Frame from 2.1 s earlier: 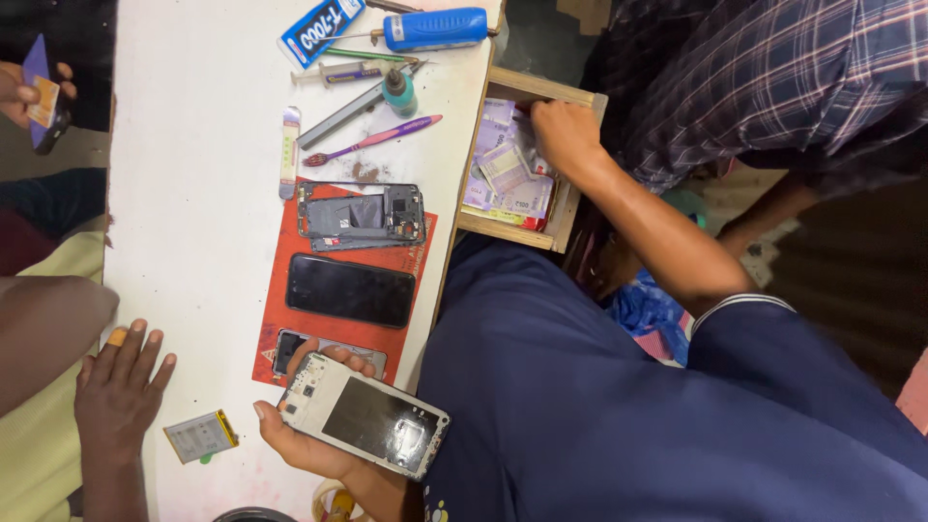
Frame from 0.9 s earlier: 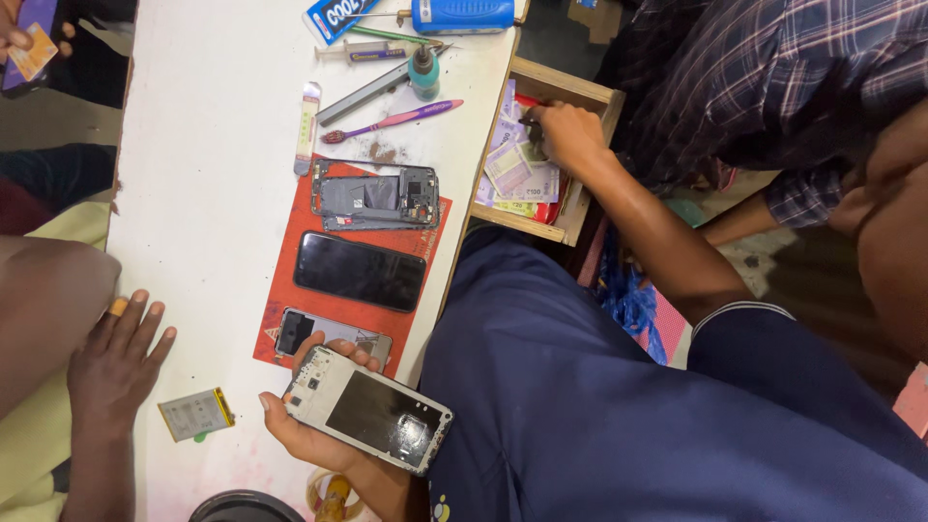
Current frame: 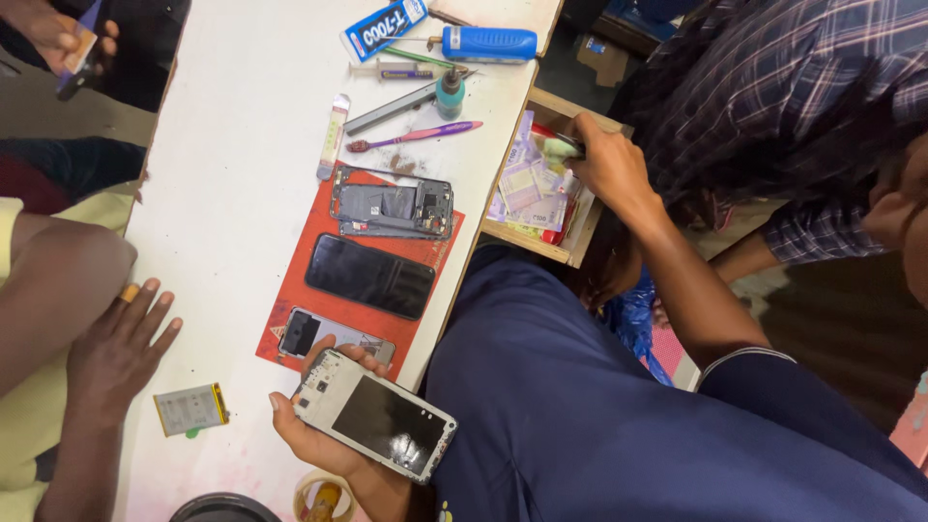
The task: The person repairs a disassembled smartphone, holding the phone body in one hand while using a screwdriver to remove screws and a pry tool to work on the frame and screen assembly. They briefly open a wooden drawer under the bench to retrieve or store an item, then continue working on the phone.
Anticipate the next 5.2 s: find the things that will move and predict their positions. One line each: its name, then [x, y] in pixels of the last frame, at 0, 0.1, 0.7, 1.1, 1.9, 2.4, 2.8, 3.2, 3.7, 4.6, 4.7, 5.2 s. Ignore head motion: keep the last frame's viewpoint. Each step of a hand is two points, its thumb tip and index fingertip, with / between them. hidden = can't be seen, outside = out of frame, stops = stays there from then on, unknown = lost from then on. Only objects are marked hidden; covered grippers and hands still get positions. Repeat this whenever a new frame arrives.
white smartphone frame: [374, 416] [377, 415] [400, 398] [406, 392] [408, 402] [400, 402] [396, 395] [395, 384] [392, 396] stops
black tweezers: [570, 142] [570, 148] [656, 195] [620, 208] [577, 193] [547, 182] [483, 216] [428, 257] [415, 305] [422, 305] stops
left hand: [270, 397]/[329, 340] [272, 396]/[332, 338] [300, 376]/[354, 321] [298, 372]/[364, 319] [291, 388]/[355, 334] [283, 402]/[336, 348] [270, 397]/[331, 338] [270, 384]/[335, 316] [268, 400]/[337, 327] [271, 392]/[345, 322] [270, 393]/[343, 325] [283, 384]/[347, 324]
right hand: [563, 162]/[572, 127] [559, 166]/[569, 124] [673, 158]/[622, 174] [639, 219]/[627, 216] [499, 184]/[495, 184] [528, 184]/[515, 168] [463, 232]/[453, 221] [403, 271]/[395, 262] [378, 325]/[368, 319] [381, 320]/[372, 314] stops

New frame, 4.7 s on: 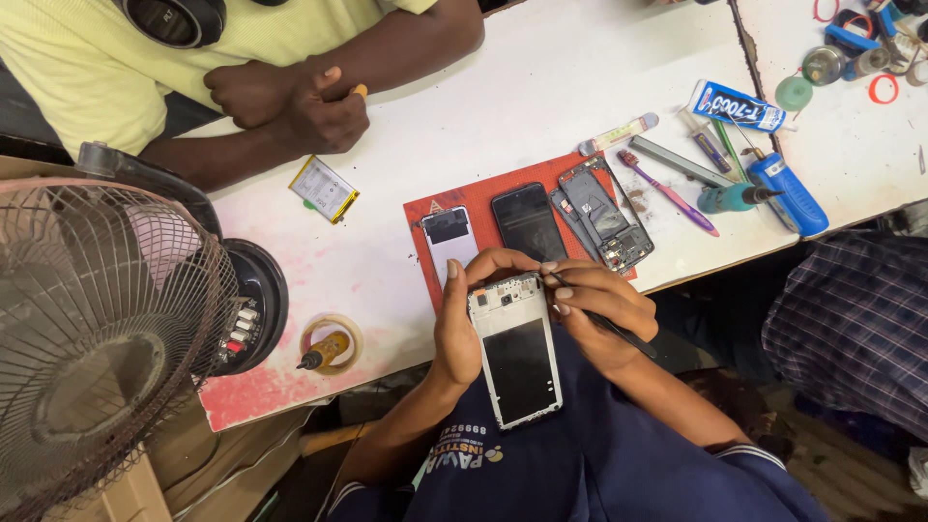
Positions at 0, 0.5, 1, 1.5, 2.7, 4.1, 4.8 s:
black tweezers: [603, 320] [599, 321] [595, 321] [590, 320] [595, 313] [584, 324] [588, 322]
left hand: [447, 260]/[530, 271] [455, 262]/[528, 272] [448, 257]/[521, 269] [452, 256]/[523, 269] [469, 256]/[534, 265] stops

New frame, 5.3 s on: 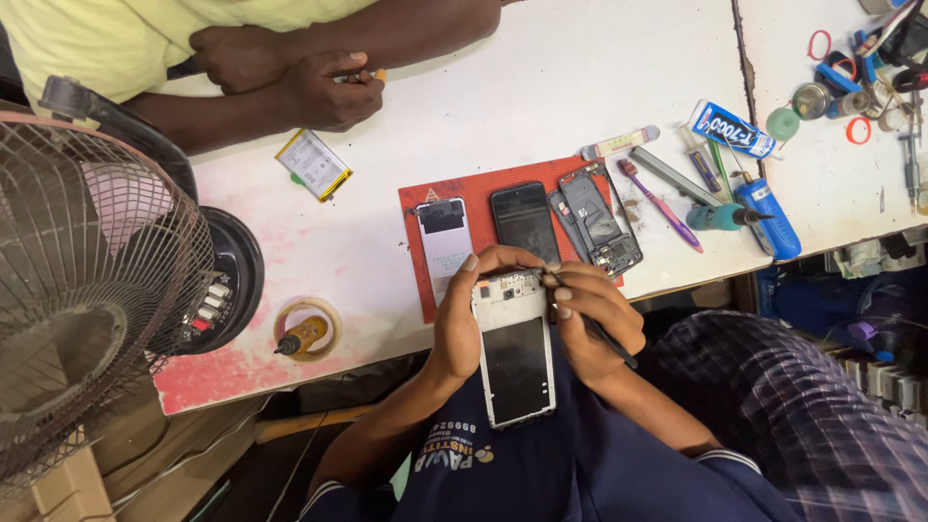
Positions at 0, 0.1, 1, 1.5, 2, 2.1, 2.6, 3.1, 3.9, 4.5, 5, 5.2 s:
black tweezers: [593, 325] [586, 329] [577, 331] [579, 332] [584, 334] [582, 333] [579, 332] [580, 332] [579, 335] [587, 333] [616, 322] [625, 310]
left hand: [468, 254]/[534, 268] [467, 257]/[533, 271] [466, 260]/[529, 269] [467, 259]/[528, 269] [467, 259]/[530, 271] [467, 259]/[530, 271] [467, 260]/[530, 272] [466, 261]/[529, 270] [467, 261]/[529, 270] [468, 260]/[532, 271] [459, 254]/[532, 262] [462, 254]/[525, 249]
right hand: [557, 295]/[562, 289] [550, 299]/[555, 293] [543, 298]/[546, 292] [548, 300]/[551, 293] [552, 301]/[555, 296] [550, 301]/[554, 299] [543, 300]/[550, 297] [546, 298]/[550, 293] [550, 300]/[554, 295] [561, 302]/[564, 299] [587, 300]/[592, 285] [601, 306]/[596, 265]

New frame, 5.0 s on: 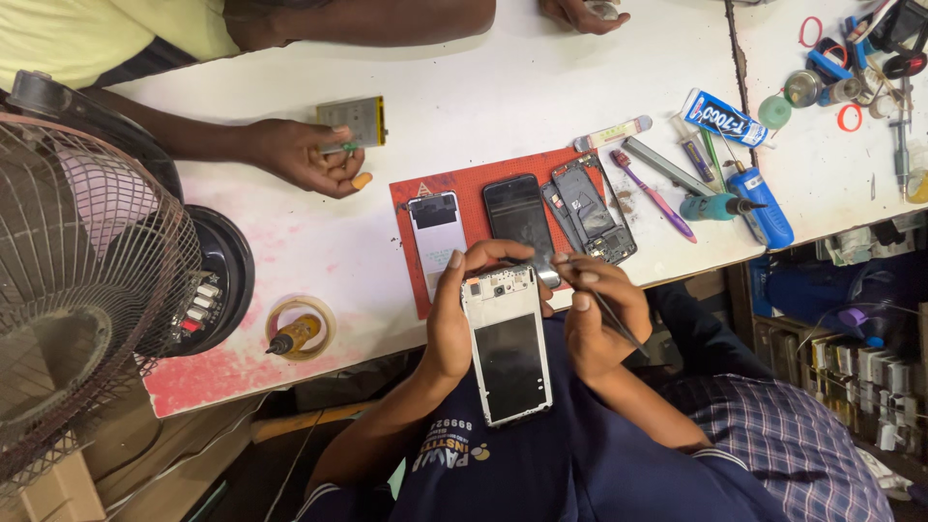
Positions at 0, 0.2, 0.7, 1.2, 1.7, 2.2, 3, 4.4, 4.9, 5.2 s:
white smartphone frame: [508, 345] [508, 346] [512, 348] [502, 345] [514, 381] stops
black tweezers: [612, 315] [622, 303] [586, 295] [641, 297] [656, 371] [645, 361] [632, 359] [630, 357] [613, 352] [603, 345]
left hand: [453, 249]/[528, 256] [456, 249]/[520, 243] [469, 253]/[518, 250] [451, 255]/[506, 266] [468, 253]/[538, 285] [470, 293]/[545, 304] [469, 287]/[539, 304] [470, 289]/[539, 300] [468, 286]/[540, 299] [470, 280]/[541, 294]
right hand: [583, 293]/[587, 278] [597, 299]/[592, 258] [541, 264]/[550, 262] [623, 292]/[623, 288] [612, 361]/[615, 329] [586, 349]/[601, 320] [573, 345]/[584, 322] [563, 357]/[592, 324] [544, 343]/[574, 319] [537, 335]/[559, 313]

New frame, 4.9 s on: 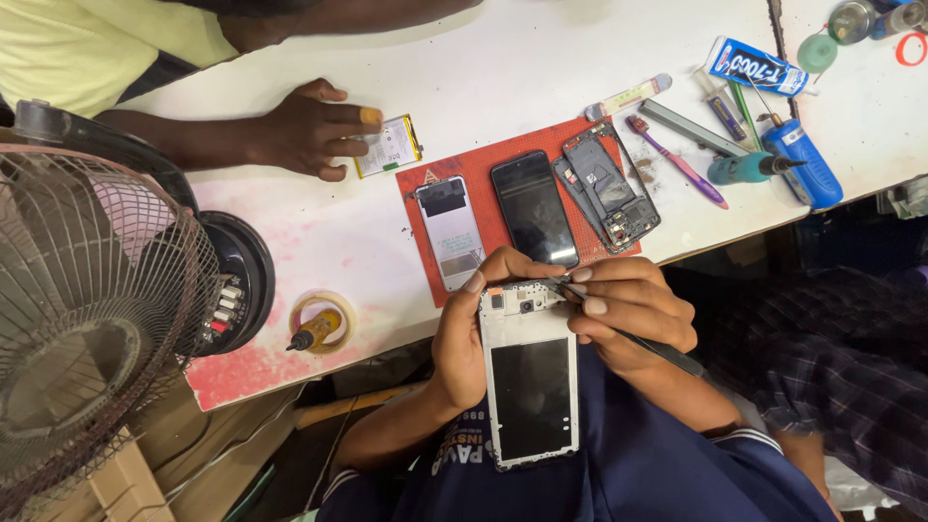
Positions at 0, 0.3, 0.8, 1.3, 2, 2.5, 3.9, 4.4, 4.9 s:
white smartphone frame: [529, 374] [530, 371] [531, 366] [534, 366] [538, 364] [544, 364] [404, 341] [370, 317] [448, 342]
black tweezers: [632, 332] [621, 325] [617, 316] [611, 311] [616, 305] [610, 303] [553, 317] [527, 301] [580, 312]
left hand: [474, 273]/[551, 280] [476, 266]/[552, 276] [471, 270]/[551, 267] [477, 266]/[551, 269] [475, 267]/[554, 265] [488, 266]/[556, 267] [381, 154]/[402, 159] [389, 65]/[394, 80] [407, 225]/[456, 230]
right hand: [559, 325]/[588, 299] [551, 318]/[572, 294] [572, 298]/[582, 281] [560, 296]/[571, 280] [568, 288]/[577, 275] [558, 292]/[569, 275] [519, 315]/[523, 290] [502, 301]/[503, 274] [542, 314]/[549, 289]

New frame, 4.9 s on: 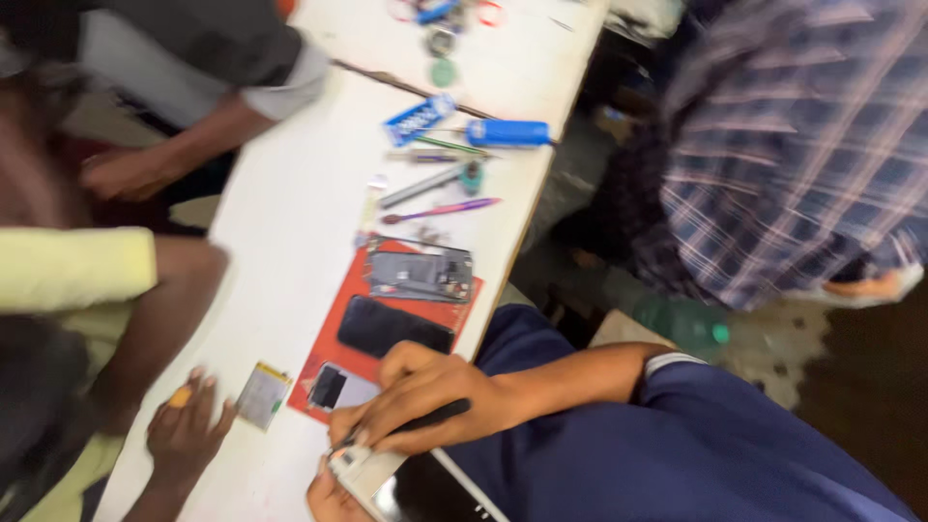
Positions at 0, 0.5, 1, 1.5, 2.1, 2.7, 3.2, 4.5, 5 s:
white smartphone frame: [418, 490] [446, 454] stops
black tweezers: [416, 421] [428, 382] [435, 375] [436, 372] [435, 370] [439, 368] [433, 370] [419, 392] [428, 395]
left hand: [303, 450]/[351, 405] [347, 415]/[385, 379] [344, 423]/[388, 376] [346, 421]/[393, 380] stops
right hand: [391, 451]/[371, 437] [407, 406]/[389, 395] [411, 391]/[398, 382] [411, 390]/[398, 383] [413, 387]/[402, 375] [416, 384]/[404, 373] [408, 398]/[389, 369] [408, 406]/[383, 383] [405, 406]/[389, 395]

